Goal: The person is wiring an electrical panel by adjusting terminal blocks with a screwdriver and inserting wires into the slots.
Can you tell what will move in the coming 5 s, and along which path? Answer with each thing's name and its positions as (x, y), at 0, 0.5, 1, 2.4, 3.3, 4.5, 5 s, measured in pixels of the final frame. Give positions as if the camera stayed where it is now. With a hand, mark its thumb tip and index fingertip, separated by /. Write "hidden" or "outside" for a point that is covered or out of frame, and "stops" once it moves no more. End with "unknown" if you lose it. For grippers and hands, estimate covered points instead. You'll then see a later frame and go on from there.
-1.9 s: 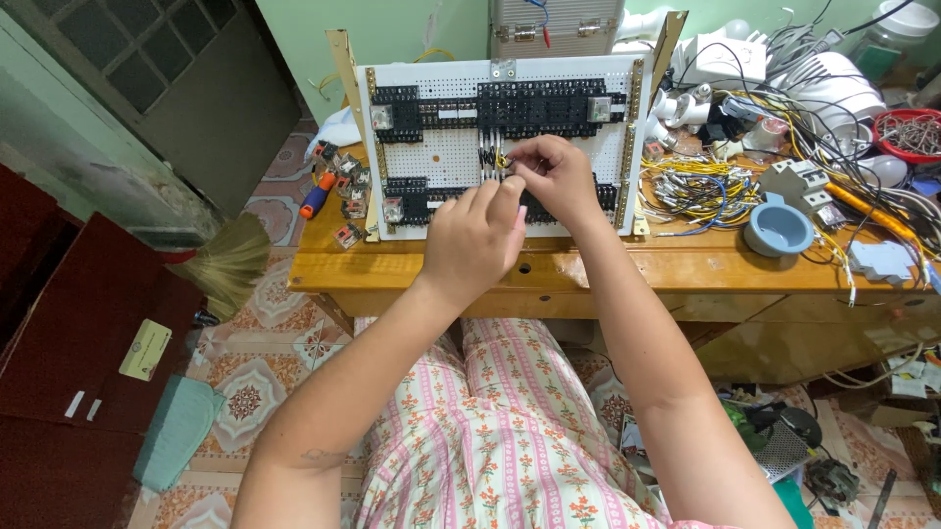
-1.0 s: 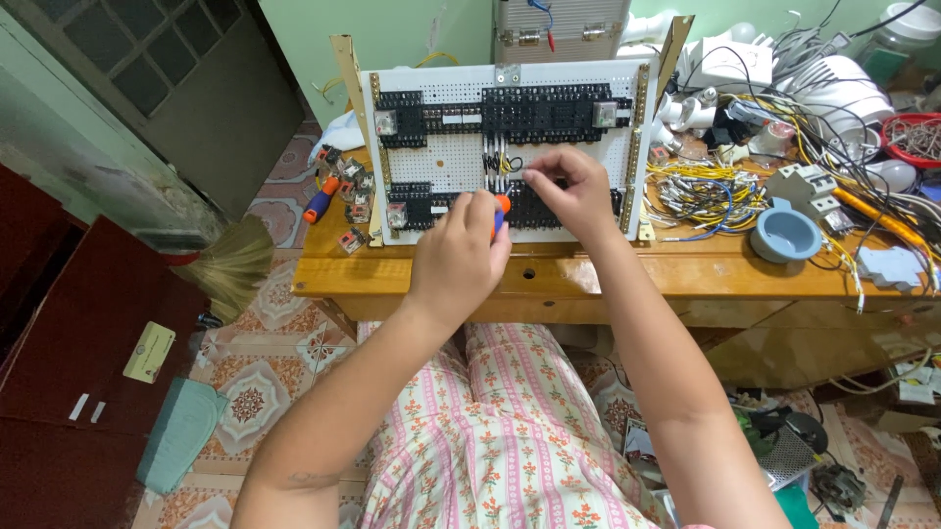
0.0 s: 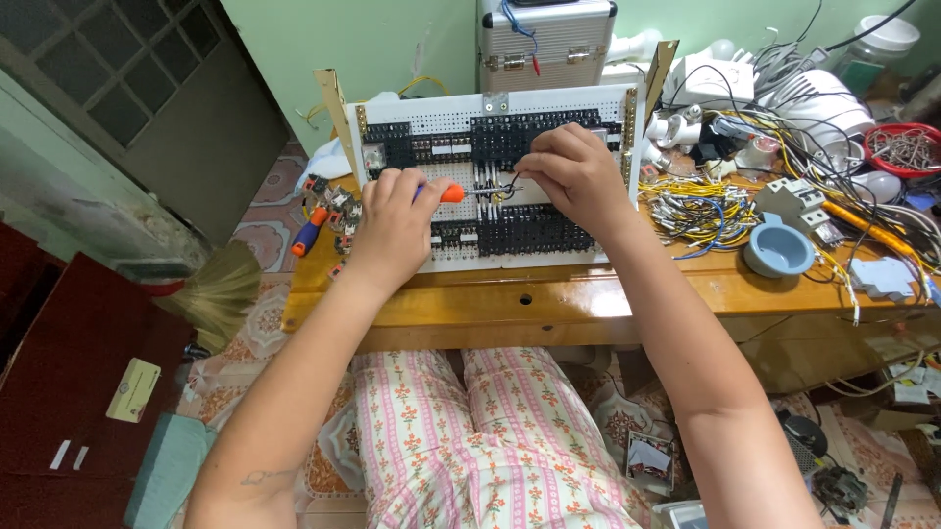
right hand: (520, 164)/(522, 167) (509, 166)/(508, 167) (509, 202)/(507, 190) (512, 190)/(509, 183) (505, 201)/(504, 191) stops

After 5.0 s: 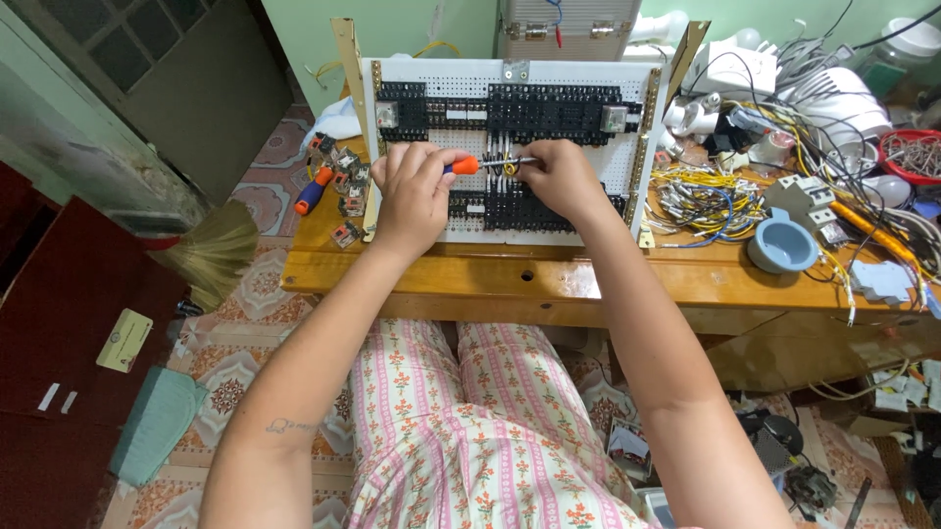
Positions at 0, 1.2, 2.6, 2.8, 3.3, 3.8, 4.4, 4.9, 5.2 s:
orange and blue screwdriver: (466, 165) (513, 195) (518, 179) (516, 176) (515, 174) (514, 180) (511, 182) (500, 175) (503, 175)
short black wire: (518, 162) (527, 172) (536, 172) (535, 171) (533, 173) (532, 181) (524, 171) (518, 162) (520, 161)
left hand: (451, 171)/(462, 154) (510, 187)/(522, 155) (504, 183)/(519, 169) (503, 185)/(521, 167) (508, 184)/(520, 169) (502, 185)/(521, 173) (507, 187)/(524, 177) (502, 177)/(517, 171) (503, 179)/(518, 172)
right hand: (519, 171)/(514, 161) (546, 177)/(542, 166) (533, 182)/(540, 167) (538, 172)/(542, 161) (543, 173)/(543, 163) (541, 182)/(540, 172) (533, 186)/(535, 173) (581, 165)/(587, 161) (703, 187)/(707, 184)

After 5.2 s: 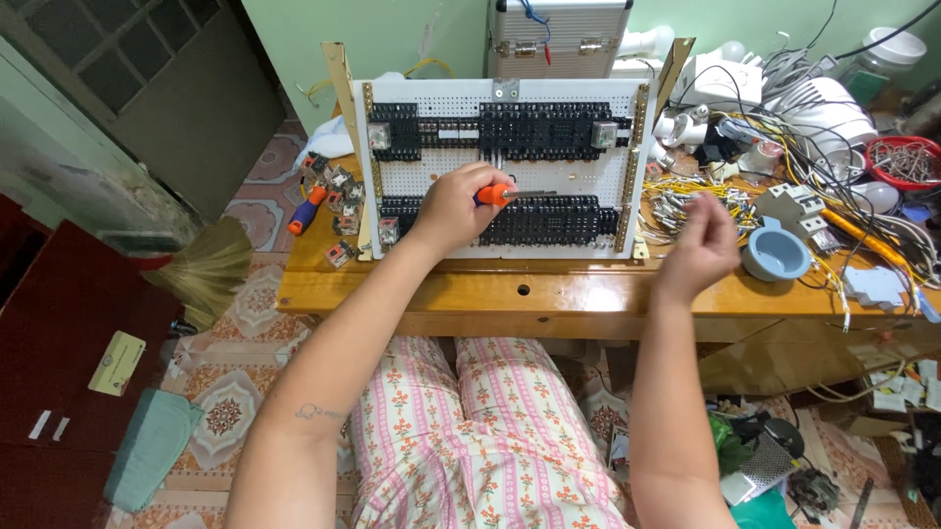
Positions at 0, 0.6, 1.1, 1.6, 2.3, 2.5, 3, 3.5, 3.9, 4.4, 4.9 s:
orange and blue screwdriver: (497, 194) (496, 194) (502, 195) (496, 191) (461, 183) (463, 175) (453, 173) (453, 176) (454, 175) (454, 176) (441, 180)
left hand: (497, 198)/(512, 191) (499, 198)/(514, 187) (495, 202)/(506, 182) (508, 202)/(505, 179) (462, 179)/(462, 163) (463, 171)/(458, 168) (462, 176)/(455, 171) (461, 179)/(451, 176) (460, 173)/(455, 174) (459, 175)/(454, 174) (438, 178)/(443, 171)
right hand: (696, 201)/(699, 197) (523, 202)/(523, 197) (528, 167)/(530, 170) (537, 180)/(541, 181) (532, 168)/(531, 166) (533, 147)/(529, 149) (513, 179)/(511, 178) (515, 194)/(517, 182) (513, 187)/(513, 175) stops

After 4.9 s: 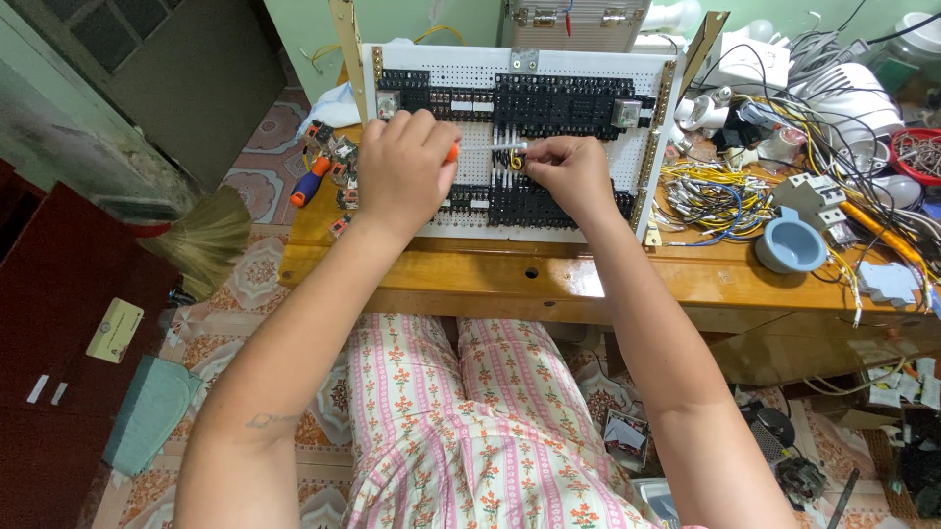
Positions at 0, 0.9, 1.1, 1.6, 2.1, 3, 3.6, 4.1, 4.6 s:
orange and blue screwdriver: (451, 151) (432, 348) (424, 299) (490, 208) (516, 204) (514, 201) (518, 204) (535, 229) hidden
left hand: (449, 149)/(454, 142) (430, 374)/(420, 349) (420, 327)/(401, 320) (481, 221)/(465, 202) (519, 232)/(525, 220) (512, 230)/(526, 210) (523, 231)/(547, 209) (539, 244)/(576, 218) (532, 239)/(561, 201)
right hand: (525, 168)/(522, 152) (524, 170)/(518, 171) (524, 174)/(525, 182) (531, 174)/(525, 166) stops

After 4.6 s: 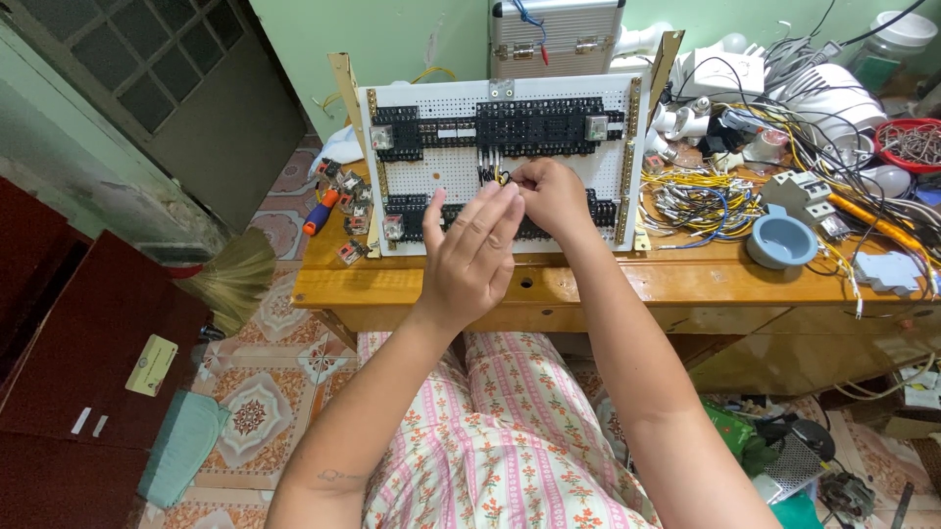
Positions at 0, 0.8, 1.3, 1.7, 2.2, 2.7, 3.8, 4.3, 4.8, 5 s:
orange and blue screwdriver: hidden hidden hidden (499, 222) (502, 221) (505, 219) hidden (438, 283) (452, 391) (450, 390)
left hand: (509, 239)/(529, 202) (504, 245)/(527, 209) (509, 236)/(533, 206) (514, 233)/(533, 209) (528, 240)/(521, 196) (519, 232)/(535, 205) (522, 242)/(535, 224) (435, 307)/(415, 308) (465, 417)/(464, 404) (466, 400)/(467, 399)

